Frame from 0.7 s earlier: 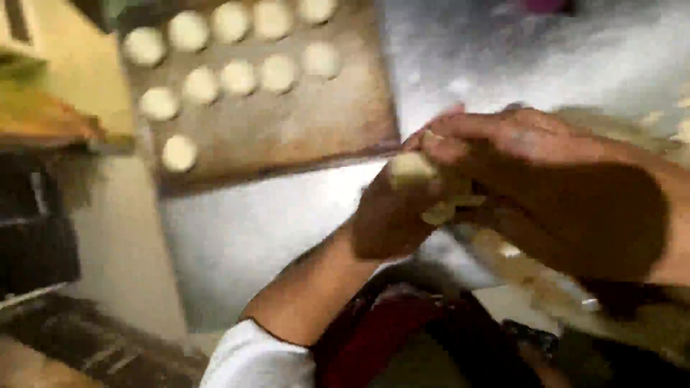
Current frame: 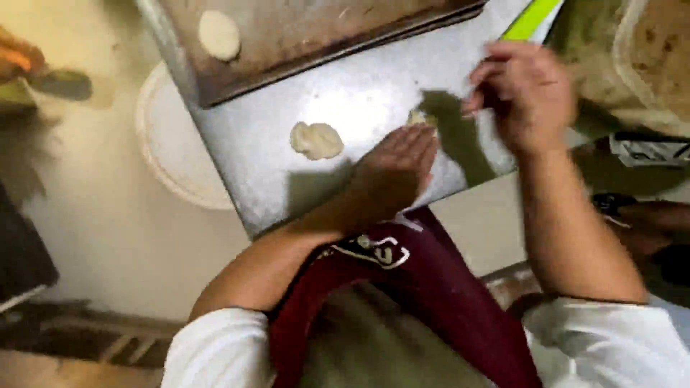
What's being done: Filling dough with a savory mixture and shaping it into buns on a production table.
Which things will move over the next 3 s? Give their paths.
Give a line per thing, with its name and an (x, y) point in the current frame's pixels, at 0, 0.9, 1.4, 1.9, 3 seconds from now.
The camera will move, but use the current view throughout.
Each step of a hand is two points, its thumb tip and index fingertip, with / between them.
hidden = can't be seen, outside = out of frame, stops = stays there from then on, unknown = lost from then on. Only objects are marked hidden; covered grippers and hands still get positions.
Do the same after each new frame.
flattened dough piece: (420, 120) (437, 152) (449, 119) (469, 103) (669, 71)
metal spoon: hidden (618, 104) (643, 100) (675, 96) (680, 97)
left hand: (424, 171)/(433, 141) (433, 156)/(430, 142) (450, 134)/(446, 110) (470, 100)/(468, 94) (677, 82)/(657, 55)
right hand: (483, 75)/(474, 55) (666, 136)/(685, 139) outside/(678, 105) (687, 123)/outside outside

